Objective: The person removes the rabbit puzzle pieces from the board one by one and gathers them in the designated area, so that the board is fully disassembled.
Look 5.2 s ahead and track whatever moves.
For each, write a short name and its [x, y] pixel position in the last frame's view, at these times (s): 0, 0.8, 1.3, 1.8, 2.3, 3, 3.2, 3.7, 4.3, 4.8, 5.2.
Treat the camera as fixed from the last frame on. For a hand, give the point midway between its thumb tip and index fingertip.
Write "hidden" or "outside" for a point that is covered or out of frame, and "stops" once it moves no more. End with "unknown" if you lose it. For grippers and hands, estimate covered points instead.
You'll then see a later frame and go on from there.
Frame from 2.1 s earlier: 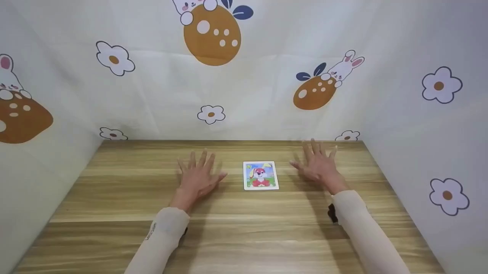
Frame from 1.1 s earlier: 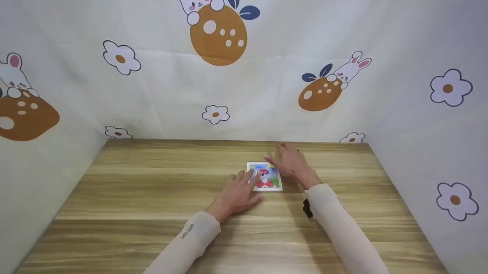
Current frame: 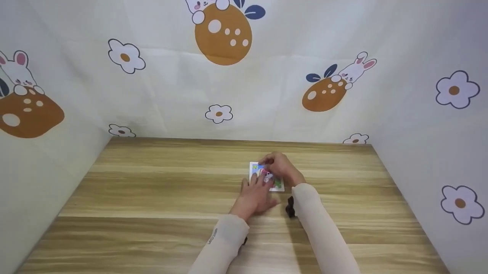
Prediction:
green and blue corner puzzle piece: [255, 167] [255, 167] [255, 167] [256, 165] [273, 156] [293, 167] stops
right hand: [260, 168] [256, 166] [256, 165] [254, 164] [273, 155] [293, 165] [291, 166] [287, 160] [268, 165] [263, 169] [261, 170]

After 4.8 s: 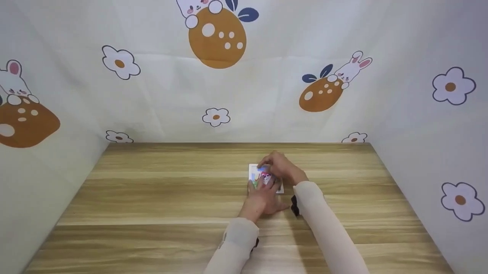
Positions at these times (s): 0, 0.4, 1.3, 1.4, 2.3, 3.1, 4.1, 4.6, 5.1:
blue puzzle piece with red rabbit head top: [264, 170] [263, 169] [264, 168] [264, 168] [301, 166] [301, 168] hidden hidden hidden
right hand: [262, 171] [261, 172] [263, 170] [263, 170] [300, 165] [300, 168] [274, 169] [271, 174] [272, 175]

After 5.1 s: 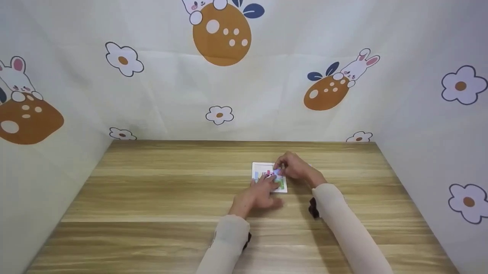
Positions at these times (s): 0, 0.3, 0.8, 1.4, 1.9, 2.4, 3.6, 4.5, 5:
blue and yellow corner puzzle piece: [278, 170] [278, 169] [292, 160] [315, 161] [322, 169] stops
right hand: [275, 174] [275, 171] [290, 158] [313, 159] [319, 167] [316, 169] [277, 162] [260, 174] [261, 176]

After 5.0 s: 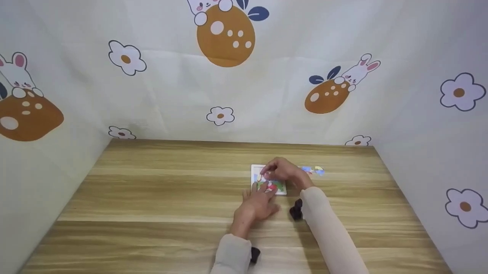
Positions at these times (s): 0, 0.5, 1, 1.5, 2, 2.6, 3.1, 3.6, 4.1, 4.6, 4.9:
light blue and yellow edge puzzle piece: [258, 178] [258, 178] [259, 178] [266, 169] [292, 170] [300, 180] stops
left hand: [275, 199] [275, 199] [275, 199] [275, 200] [276, 199] [276, 199] [276, 199] [279, 201] [287, 204] stops
right hand: [261, 178] [260, 177] [261, 176] [267, 168] [293, 169] [299, 179] [296, 181] [288, 174] [273, 172] [268, 176] [268, 177]

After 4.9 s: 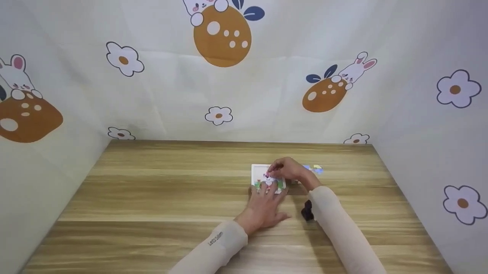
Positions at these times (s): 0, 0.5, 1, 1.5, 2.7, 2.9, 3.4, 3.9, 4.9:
rabbit face puzzle piece: [268, 178] [269, 178] [268, 177] [278, 166] [309, 180] [309, 180] [308, 180] hidden hidden
right hand: [267, 176] [268, 174] [266, 174] [278, 162] [306, 176] [306, 180] [301, 176] [282, 178] [278, 178]

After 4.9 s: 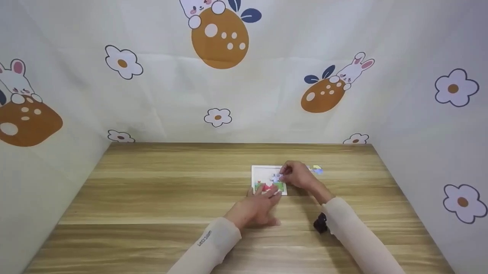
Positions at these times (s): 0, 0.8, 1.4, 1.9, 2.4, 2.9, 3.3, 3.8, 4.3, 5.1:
pale blue edge puzzle piece: [277, 177] [309, 170] [321, 180] stops
right hand: [278, 178] [308, 171] [322, 181] [321, 183] [307, 172] [280, 173] [267, 178] [259, 185] [257, 184] [260, 178]

